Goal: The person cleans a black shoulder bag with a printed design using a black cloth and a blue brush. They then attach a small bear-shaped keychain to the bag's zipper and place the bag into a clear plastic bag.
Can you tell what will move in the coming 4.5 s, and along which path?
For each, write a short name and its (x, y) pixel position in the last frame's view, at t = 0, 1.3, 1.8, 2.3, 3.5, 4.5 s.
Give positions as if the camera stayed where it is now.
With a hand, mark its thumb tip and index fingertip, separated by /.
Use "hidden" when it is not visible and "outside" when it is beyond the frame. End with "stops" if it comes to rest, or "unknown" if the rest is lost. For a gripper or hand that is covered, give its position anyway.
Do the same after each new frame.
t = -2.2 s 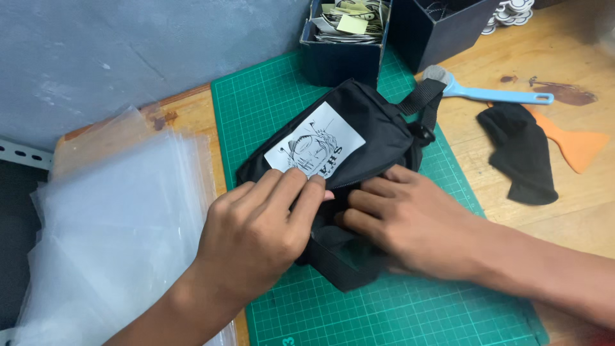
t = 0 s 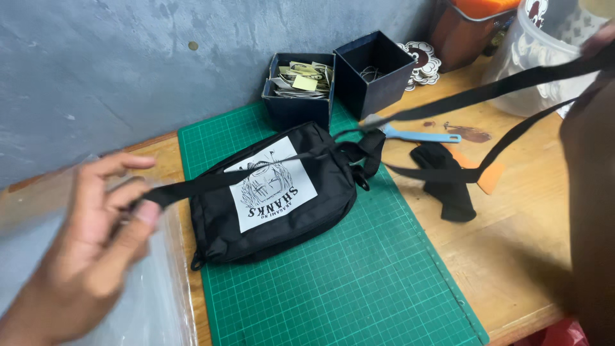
black shoulder strap with clips: (423, 111) (309, 149) (277, 149) stops
black cloth: (444, 183) hidden hidden hidden (437, 200) (430, 289)
left hand: (158, 213)/(154, 173) (169, 203)/(164, 193) outside outside outside/(132, 343) outside/(174, 306)
right hand: (589, 21)/(556, 63) (363, 174)/(343, 124) outside/(115, 331) outside (443, 224)/(425, 198) (422, 290)/(399, 263)

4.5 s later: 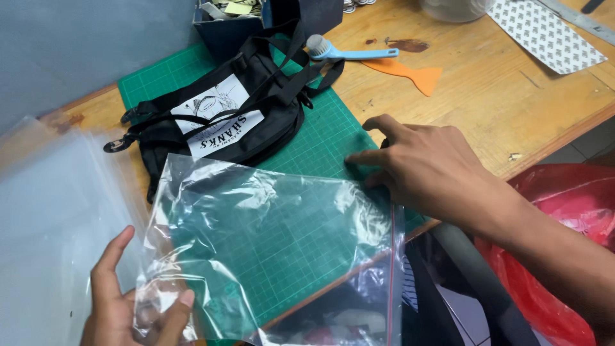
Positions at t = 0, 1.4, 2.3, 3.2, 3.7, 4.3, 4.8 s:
clear plastic zip bag: (274, 255) (315, 206) stops
black cloth: (370, 171) (257, 271) (248, 231) (295, 168) (313, 244) (252, 248) (412, 86)
left hand: (192, 291)/(132, 228) outside/(246, 272) (268, 321)/(255, 268) (270, 325)/(251, 269) (274, 325)/(254, 271) (276, 328)/(256, 272) (277, 330)/(255, 274)
right hand: (368, 180)/(347, 162) (294, 336)/(266, 281) (283, 228)/(257, 223) (307, 172)/(304, 164) (334, 246)/(325, 233) (274, 244)/(258, 239) (428, 81)/(419, 74)

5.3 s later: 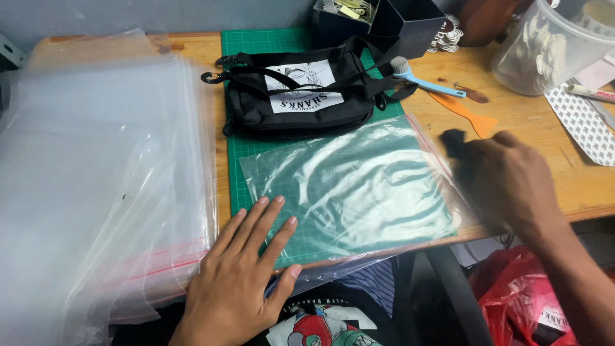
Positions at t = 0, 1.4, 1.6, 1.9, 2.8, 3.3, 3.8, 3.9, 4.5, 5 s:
clear plastic zip bag: (356, 197) (401, 194) (369, 188) (371, 221) (364, 190) stops
black cloth: (458, 152) hidden (562, 103) (436, 155) (337, 174) (392, 226) (315, 242) (311, 241) (469, 135) (491, 129)
left hand: (299, 267)/(298, 217) (234, 187)/(247, 181) (251, 145)/(218, 120) (331, 247)/(320, 192) (288, 225)/(305, 188) (311, 234)/(307, 182) (291, 242)/(307, 183) (282, 243)/(307, 183) (299, 226)/(297, 176) (255, 168)/(258, 121)

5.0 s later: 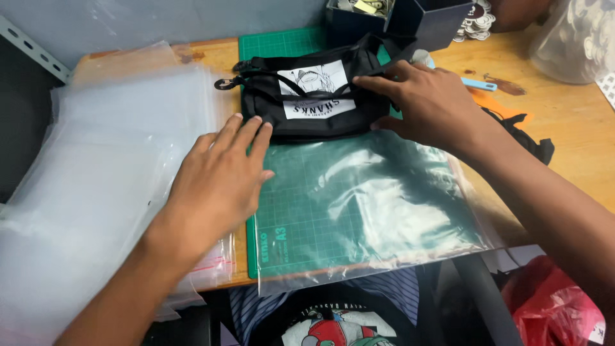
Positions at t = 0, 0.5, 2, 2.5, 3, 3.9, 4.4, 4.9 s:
black bag with white Shanks print: (314, 96) (317, 92) (408, 203) (369, 196) stops
black shoulder strap with clips: (336, 93) (412, 48) (473, 72) stops
light blue brush: (466, 82) (466, 82) (466, 82) (466, 82) (466, 82) (466, 82) (442, 58) (520, 95)
left hand: (268, 175)/(270, 128) (258, 116)/(261, 111) (314, 174)/(309, 148) (339, 211)/(322, 134) (363, 244)/(368, 189) (356, 251)/(355, 185) (354, 251)/(351, 182) (342, 241)/(318, 217)
right hand: (377, 125)/(360, 79) (449, 56)/(466, 40) (507, 186)/(499, 147) (436, 186)/(449, 134) (386, 237)/(371, 177) (423, 182)/(408, 159) (468, 90)/(474, 73) (581, 100)/(566, 93)

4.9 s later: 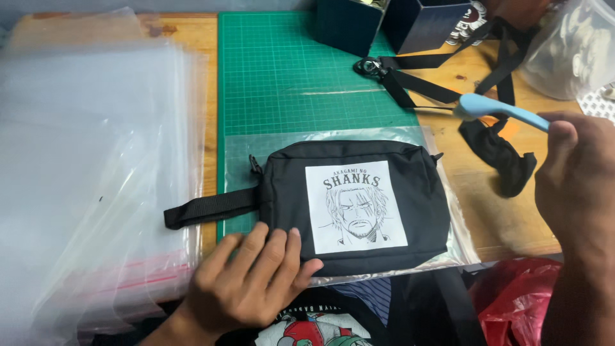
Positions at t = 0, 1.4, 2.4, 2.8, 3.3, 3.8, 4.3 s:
light blue brush: (509, 111) (361, 185) (465, 213) (356, 199) (332, 195) (445, 170) (456, 248)
left hand: (320, 264)/(295, 234) (267, 292)/(281, 263) (276, 285)/(286, 262) (273, 281)/(285, 261) (274, 284)/(284, 262) (274, 285)/(283, 263) (280, 285)/(284, 261)
right hand: (569, 123)/(554, 114) (396, 194)/(391, 214) (500, 194)/(494, 212) (392, 206)/(391, 212) (361, 213)/(362, 221) (475, 183)/(482, 217) (491, 235)/(492, 257)

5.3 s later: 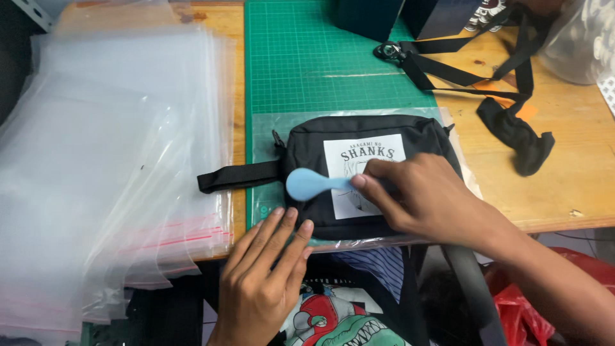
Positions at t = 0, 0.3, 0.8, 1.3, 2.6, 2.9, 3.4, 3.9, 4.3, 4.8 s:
black bag with white Shanks print: (367, 177) (367, 177) (367, 177) (358, 192) (410, 114) (410, 114) (410, 114) hidden hidden hidden
light blue brush: (332, 184) (382, 108) (510, 99) (528, 107) (496, 112) stops
dark blue box of ball chains: (440, 19) (440, 19) (440, 19) (440, 19) outside outside outside outside outside outside
left hand: (308, 247)/(311, 221) (306, 250)/(309, 224) (341, 209)/(331, 176) (339, 156)/(325, 126) (447, 10)/outside outside/(447, 2) outside outside outside outside
right hand: (359, 178)/(380, 196) (407, 115)/(418, 127) (537, 106)/(539, 101) (540, 117)/(555, 103) (477, 25)/(466, 8) (474, 20)/(459, 11) outside/(456, 3) outside outside outside

